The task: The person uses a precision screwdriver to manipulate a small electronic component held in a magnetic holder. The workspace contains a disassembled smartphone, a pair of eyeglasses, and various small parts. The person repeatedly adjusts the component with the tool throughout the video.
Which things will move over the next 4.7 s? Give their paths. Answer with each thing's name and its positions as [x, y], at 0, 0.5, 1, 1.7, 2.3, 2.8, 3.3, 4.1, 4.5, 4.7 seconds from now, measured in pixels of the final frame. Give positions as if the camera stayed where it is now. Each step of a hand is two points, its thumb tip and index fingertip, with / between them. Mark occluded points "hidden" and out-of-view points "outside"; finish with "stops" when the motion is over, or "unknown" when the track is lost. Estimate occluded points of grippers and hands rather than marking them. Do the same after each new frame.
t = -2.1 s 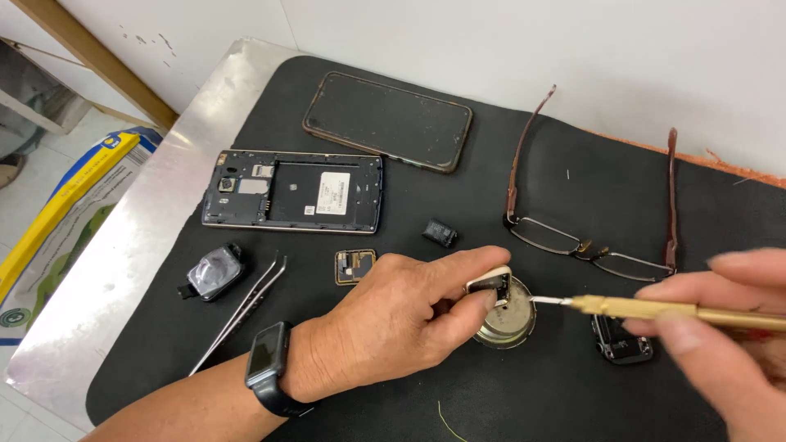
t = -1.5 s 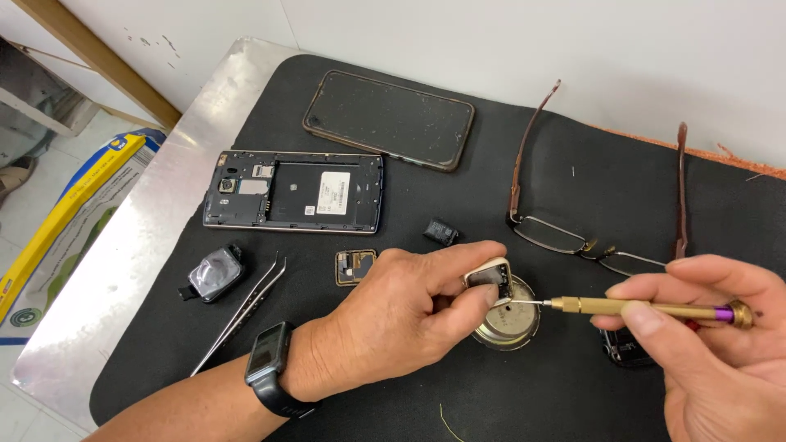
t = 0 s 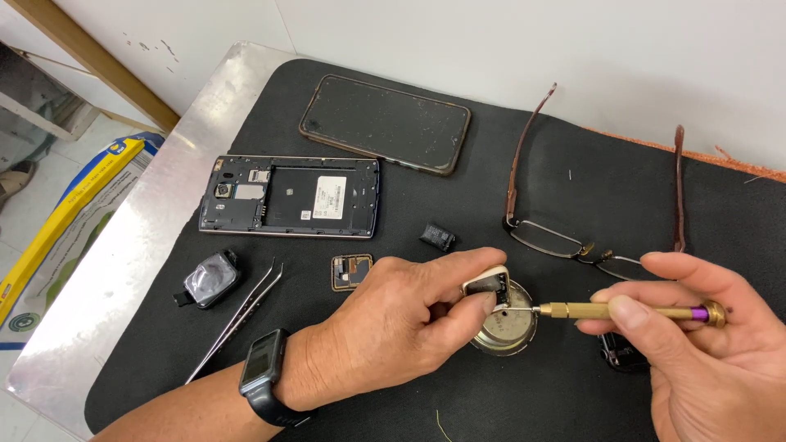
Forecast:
right hand: [621, 302]/[645, 262] [619, 303]/[643, 262] [621, 298]/[642, 261] [620, 299]/[643, 268] [623, 291]/[643, 266] [623, 282]/[638, 266] stops

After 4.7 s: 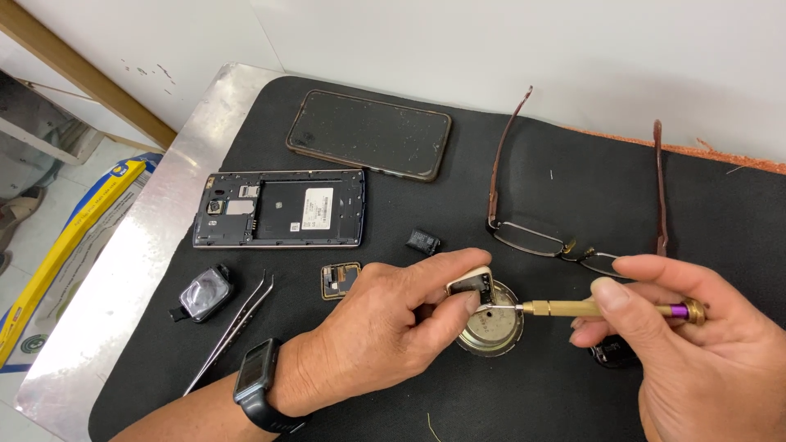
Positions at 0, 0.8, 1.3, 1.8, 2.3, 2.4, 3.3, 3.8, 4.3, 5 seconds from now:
gold precision screwdriver: [592, 308] [598, 309] [602, 312] [599, 310] [599, 309] [598, 309] [601, 312] [607, 311] [630, 308] [605, 311]
right hand: [601, 279]/[618, 261] [609, 276]/[623, 261] [613, 271]/[622, 259] [610, 269]/[620, 260] [611, 268]/[617, 259] [610, 268]/[618, 261] [611, 269]/[623, 260] [620, 272]/[632, 259] [640, 276]/[641, 274] [607, 290]/[628, 301]

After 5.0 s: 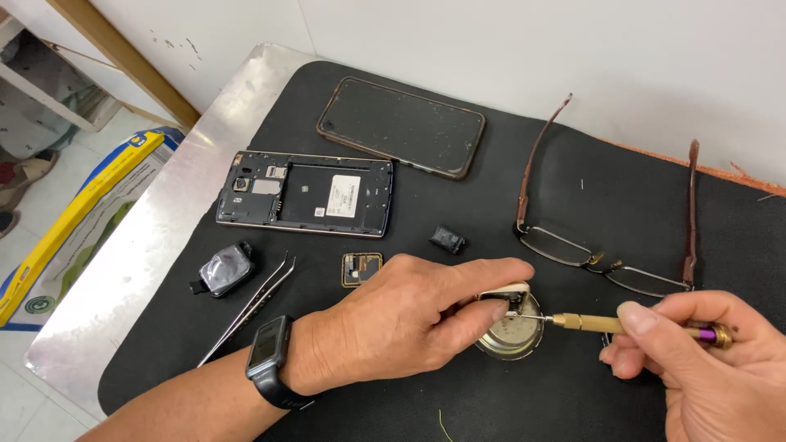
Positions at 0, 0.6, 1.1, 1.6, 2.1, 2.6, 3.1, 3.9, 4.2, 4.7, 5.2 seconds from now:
right hand: [628, 304]/[648, 318] [631, 296]/[650, 312] [630, 296]/[646, 315] [629, 296]/[643, 313] [630, 295]/[643, 318] [638, 294]/[653, 314] [644, 290]/[651, 310] [637, 290]/[646, 312] stops

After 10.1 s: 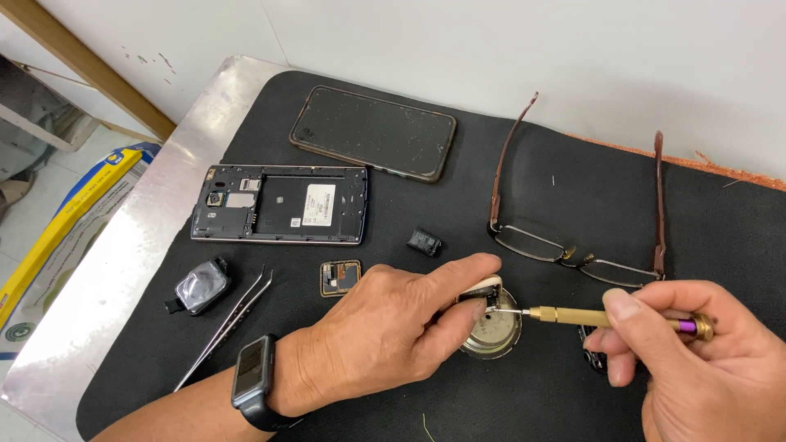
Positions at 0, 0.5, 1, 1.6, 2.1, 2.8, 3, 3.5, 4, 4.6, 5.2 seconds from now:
gold precision screwdriver: [603, 318] [607, 324] [612, 330] [646, 334] [637, 345] [622, 357] [616, 353] [622, 354] [616, 350] stops
open gold smartwatch case: [481, 292] [481, 292] [480, 292] [490, 305] [491, 303] [475, 306] [473, 312] [468, 302] stops
left hand: [472, 309]/[492, 262] [472, 310]/[493, 262] [472, 310]/[492, 263] [467, 315]/[498, 274] [476, 318]/[499, 273] [472, 304]/[453, 304] [473, 314]/[455, 305] [462, 301]/[444, 310] stops
right hand: [616, 285]/[629, 305] [618, 289]/[631, 312] [619, 296]/[632, 316] [674, 304]/[685, 299] [663, 316]/[671, 304] [643, 322]/[654, 319] [639, 321]/[651, 314] [645, 321]/[652, 313] [639, 318]/[649, 310] [632, 319]/[639, 309] [631, 317]/[644, 306]

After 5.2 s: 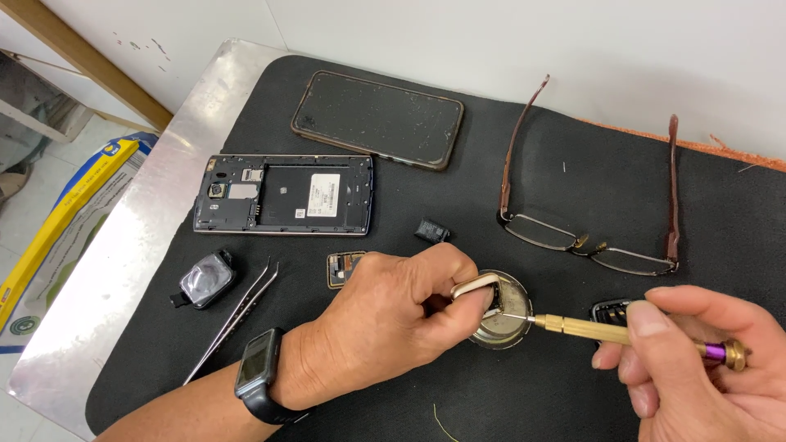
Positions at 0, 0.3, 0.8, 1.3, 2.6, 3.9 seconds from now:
gold precision screwdriver: [624, 335] [620, 334] [621, 335] [624, 336] [651, 334] [620, 332]
open gold smartwatch case: [478, 293] [477, 294] [477, 293] [478, 293] [478, 290] [483, 309]
left hand: [471, 289]/[455, 300] [470, 289]/[455, 300] [471, 289]/[456, 300] [471, 289]/[457, 297] [480, 282]/[481, 274] [546, 371]/[526, 372]
right hand: [642, 306]/[656, 295] [638, 303]/[647, 293] [642, 307]/[653, 294] [642, 306]/[655, 296] [687, 317]/[679, 286] [643, 312]/[642, 291]

